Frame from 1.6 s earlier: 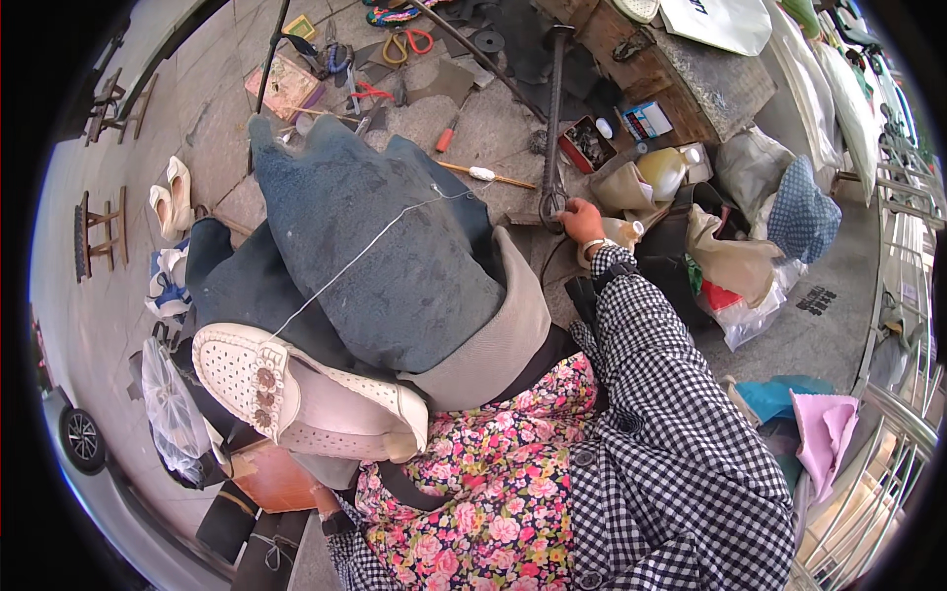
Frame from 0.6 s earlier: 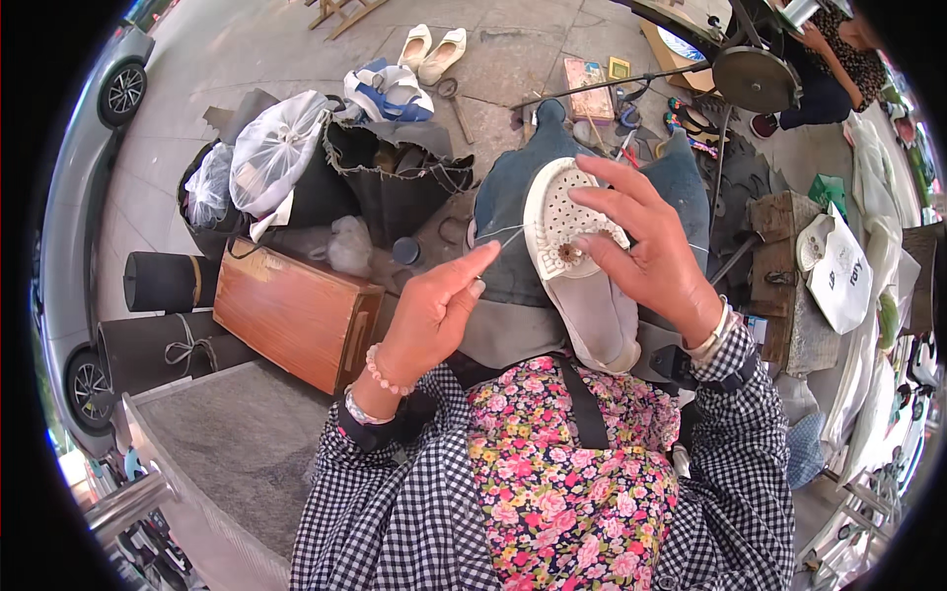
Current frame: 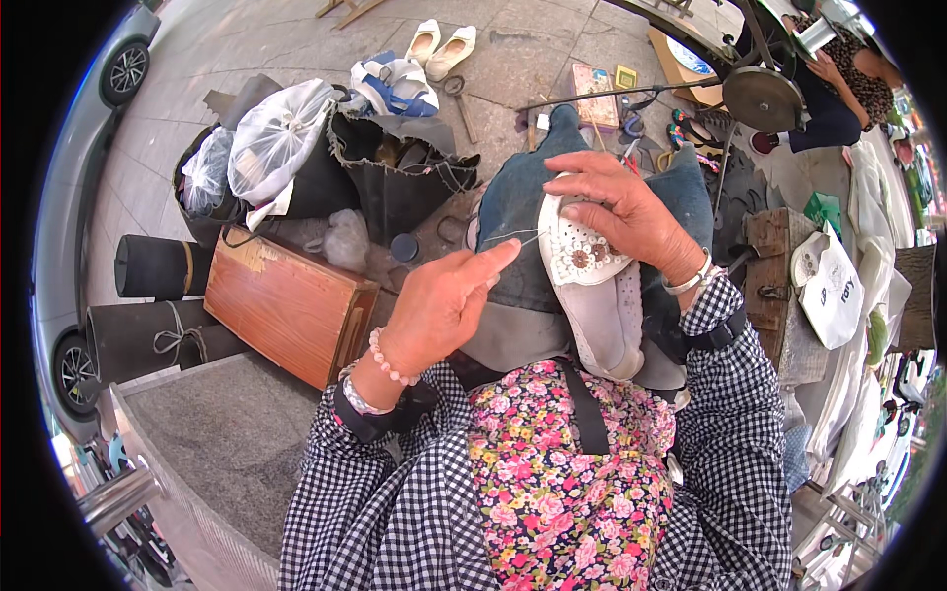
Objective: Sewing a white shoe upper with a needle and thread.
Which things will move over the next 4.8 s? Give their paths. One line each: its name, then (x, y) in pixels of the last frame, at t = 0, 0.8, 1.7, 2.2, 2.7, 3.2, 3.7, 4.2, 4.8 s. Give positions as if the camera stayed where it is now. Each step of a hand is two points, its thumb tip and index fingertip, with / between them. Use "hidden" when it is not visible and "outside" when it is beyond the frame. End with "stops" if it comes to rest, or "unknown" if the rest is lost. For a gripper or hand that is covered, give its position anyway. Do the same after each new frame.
white perforated shoe with flower ornaments: (590, 275) (592, 264) (601, 260) (591, 261) (581, 259) (578, 257) (577, 258) (572, 257) (568, 254)
right hand: (570, 216)/(550, 190) (625, 275)/(599, 248) (585, 267)/(587, 220) (575, 270)/(578, 221) (563, 272)/(569, 217) (567, 265)/(570, 218) (566, 253)/(565, 217) (568, 252)/(565, 225) (567, 256)/(565, 228)

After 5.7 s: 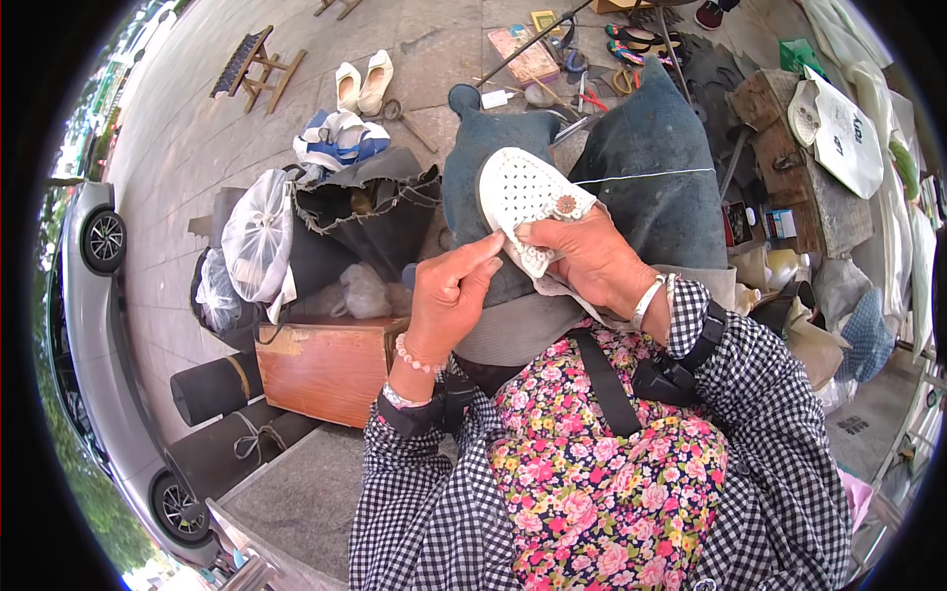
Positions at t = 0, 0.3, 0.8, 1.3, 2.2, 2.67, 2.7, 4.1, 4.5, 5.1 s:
white perforated shoe with flower ornaments: (540, 222) (540, 227) (551, 245) (551, 245) (551, 245) (551, 245) (551, 245) (547, 251) (555, 252) (551, 269)
white thread: (644, 174) (644, 174) (656, 177) (376, 200) (687, 173) (677, 182) (678, 183) (675, 182) (679, 178) (644, 188)
left hand: (492, 265)/(501, 233) (490, 267)/(478, 254) (495, 278)/(481, 268) (483, 280)/(470, 259) (482, 270)/(479, 248) (478, 266)/(477, 247) (478, 265)/(478, 247) (478, 257)/(467, 262) (484, 286)/(487, 247) (474, 300)/(481, 262)
right hand: (524, 230)/(515, 200) (531, 238)/(518, 210) (464, 229)/(454, 221) (512, 59)/(490, 44) (602, 210)/(601, 208) (580, 255)/(574, 257) (573, 248)/(566, 251) (529, 222)/(532, 215) (488, 237)/(483, 223) (488, 243)/(487, 237)

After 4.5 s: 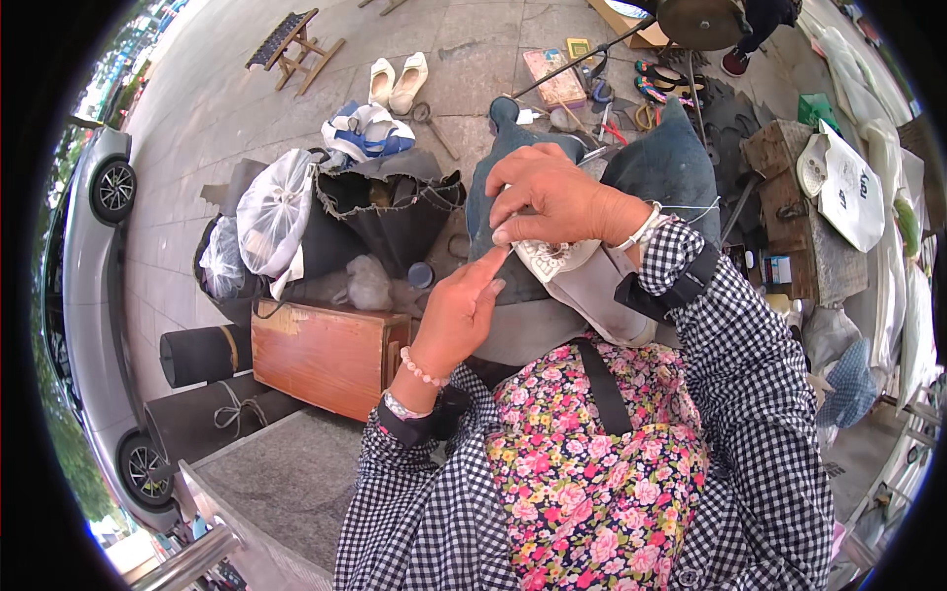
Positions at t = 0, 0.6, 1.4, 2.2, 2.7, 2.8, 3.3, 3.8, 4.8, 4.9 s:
metal sewing awl: (507, 251) (503, 272) (453, 263) (444, 273) (411, 291) (411, 299) (458, 274) (404, 263) (464, 292) (464, 293)
white thread: (690, 210) (656, 215) (498, 254) (498, 257) (482, 263) (489, 267) (498, 253) (462, 246) (485, 275) (485, 275)
left hand: (498, 287)/(506, 251) (489, 298)/(501, 262) (485, 254)/(479, 238) (476, 271)/(477, 273) (433, 282)/(437, 287) (438, 295)/(441, 300) (494, 273)/(486, 274) (427, 248)/(422, 259) (456, 304)/(456, 289) (458, 302)/(457, 287)
right hand: (509, 240)/(506, 228) (507, 247)/(507, 241) (519, 222)/(500, 211) stops

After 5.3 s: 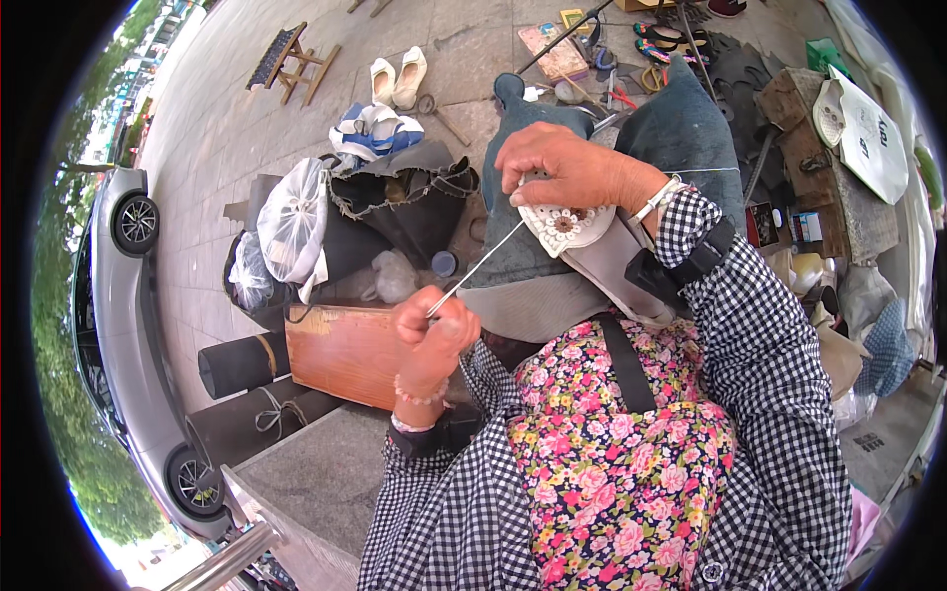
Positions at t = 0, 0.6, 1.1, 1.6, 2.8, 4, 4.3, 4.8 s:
white perforated shoe with flower ornaments: (583, 236) (581, 238) (575, 241) (544, 247) stops
metal sewing awl: (432, 315) (459, 278) (478, 254) (438, 251) (521, 241) (529, 245) stops
white thread: (476, 267) (475, 268) (510, 231) (473, 232) (659, 136) stops
left hand: (451, 320)/(452, 326) (378, 327)/(350, 317) (500, 246)/(498, 238) (469, 244)/(468, 232) (513, 272)/(516, 242) (517, 279)/(517, 250) (519, 275)/(520, 248) (528, 265)/(525, 251)
right hand: (521, 205)/(519, 194) (515, 206)/(512, 195) (521, 202)/(508, 190) (504, 227)/(497, 221) (759, 92)/(742, 84) stops

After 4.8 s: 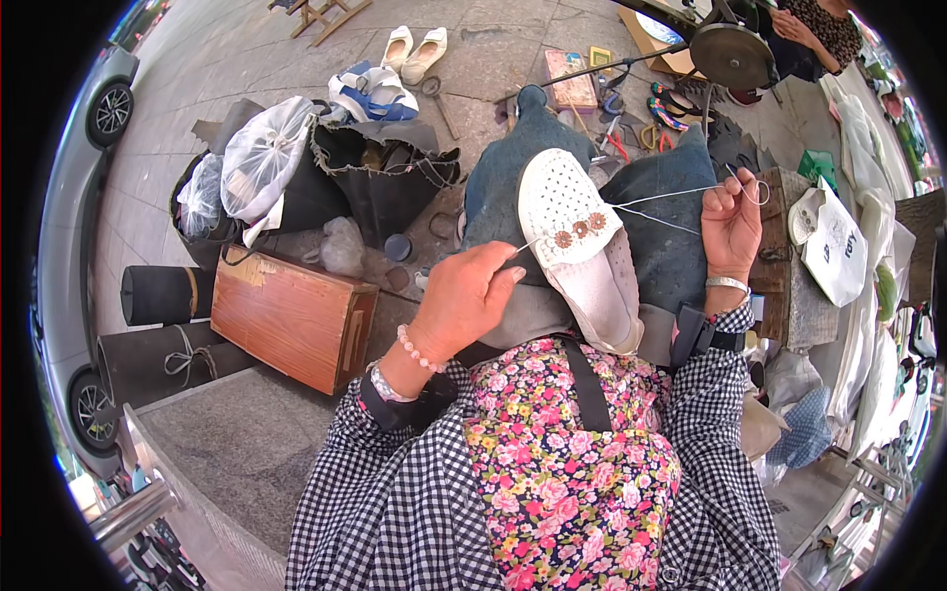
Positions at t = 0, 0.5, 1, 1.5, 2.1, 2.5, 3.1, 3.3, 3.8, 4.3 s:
white perforated shoe with flower ornaments: (579, 250) (579, 250) (579, 250) (570, 258) (574, 254) (567, 253) (557, 253) stops
metal sewing awl: (518, 251) (503, 246) (500, 256) (504, 259) (448, 264) (498, 249) (510, 281) (508, 282) (484, 272) (505, 244)
white thread: (663, 195) (655, 196) (683, 203) (683, 203) (683, 203) (683, 203) (683, 203) (683, 203) (683, 203) (525, 233)
left hand: (509, 270)/(509, 255) (504, 258)/(497, 274) (520, 266)/(509, 262) (533, 264)/(506, 268) (471, 283)/(460, 264) (508, 245)/(509, 240) (519, 280)/(516, 276) (516, 282)/(514, 276) (467, 309)/(472, 274) (464, 287)/(493, 246)
right hand: (759, 187)/(744, 171) (750, 179)/(738, 165) (766, 208)/(775, 197) (526, 201)/(526, 157) (575, 199)/(576, 175) (587, 228)/(586, 213) (563, 262)/(564, 236) (563, 257)/(561, 233) (553, 240)/(552, 223) (554, 233)/(553, 221)

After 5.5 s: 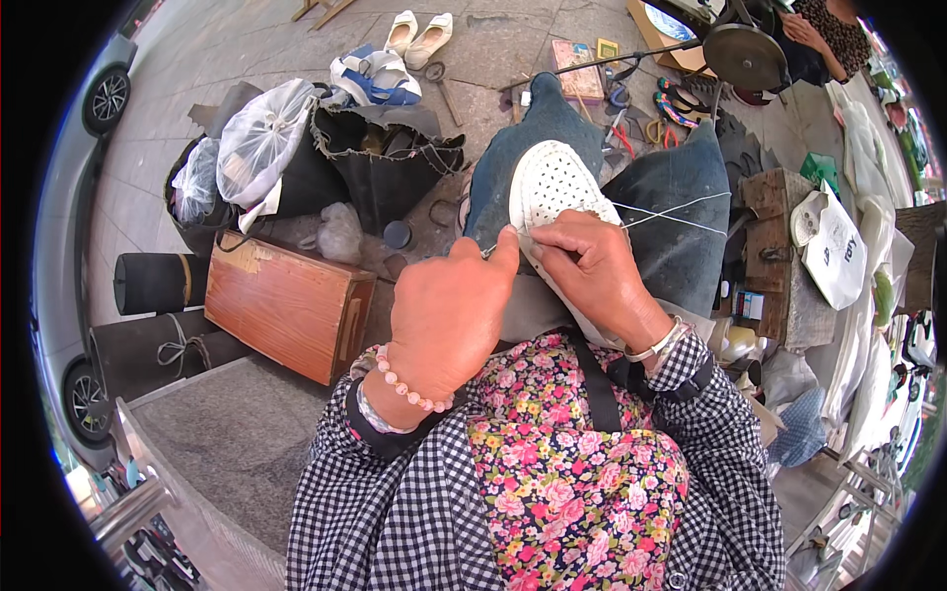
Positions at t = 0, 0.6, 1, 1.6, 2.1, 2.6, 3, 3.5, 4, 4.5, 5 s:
metal sewing awl: (490, 251) (513, 235) (514, 238) (510, 234) hidden hidden hidden hidden (522, 242) (516, 245) (514, 245)
left hand: (477, 284)/(506, 236) (478, 277)/(500, 238) (488, 275)/(504, 241) (480, 272)/(499, 232) (485, 276)/(511, 231) (488, 271)/(511, 230) (492, 264)/(513, 229) (499, 264)/(521, 229) (496, 266)/(519, 233) stops
right hand: (544, 249)/(536, 238) (603, 276)/(593, 271) (597, 260)/(573, 252) (573, 230)/(557, 195) (559, 242)/(553, 198) (554, 238)/(552, 200) (563, 232)/(557, 195) (574, 221)/(559, 193) (553, 225)/(550, 193) (554, 226)/(550, 199) (550, 226)/(547, 200)

